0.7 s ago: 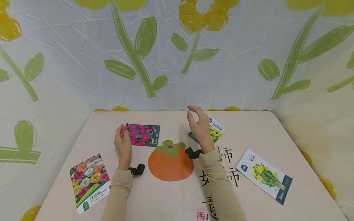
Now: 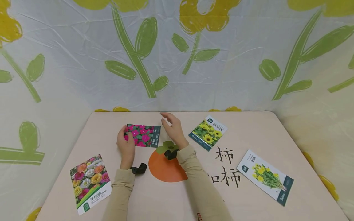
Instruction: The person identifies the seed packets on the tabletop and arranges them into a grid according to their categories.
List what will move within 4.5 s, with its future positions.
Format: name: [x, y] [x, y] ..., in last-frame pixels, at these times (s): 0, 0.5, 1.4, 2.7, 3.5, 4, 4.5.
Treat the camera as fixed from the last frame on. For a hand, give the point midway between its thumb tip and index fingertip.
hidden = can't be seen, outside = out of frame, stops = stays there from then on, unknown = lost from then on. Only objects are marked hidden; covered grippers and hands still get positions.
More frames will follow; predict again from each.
left hand: [133, 129] [135, 130] [147, 136] [148, 138] [151, 141] stops
right hand: [167, 116] [158, 129] [159, 134] [161, 138] [165, 144] unknown

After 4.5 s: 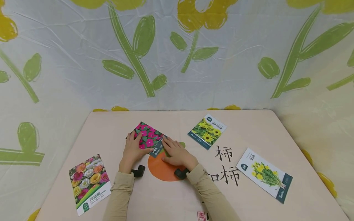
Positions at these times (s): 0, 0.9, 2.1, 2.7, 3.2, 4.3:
seed packet with magenta flowers: [147, 138] [147, 138] [149, 138] [152, 138] [154, 138] [157, 138]
left hand: [152, 141] [152, 141] [155, 140] [158, 140] stops
right hand: [168, 149] [161, 140] [162, 141] [165, 143] [167, 145] [169, 149]

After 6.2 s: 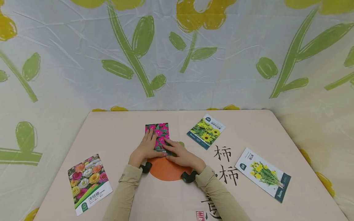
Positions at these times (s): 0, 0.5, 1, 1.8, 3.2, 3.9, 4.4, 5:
seed packet with magenta flowers: [158, 138] [158, 138] [159, 138] [161, 136] [164, 133] [165, 132] stops

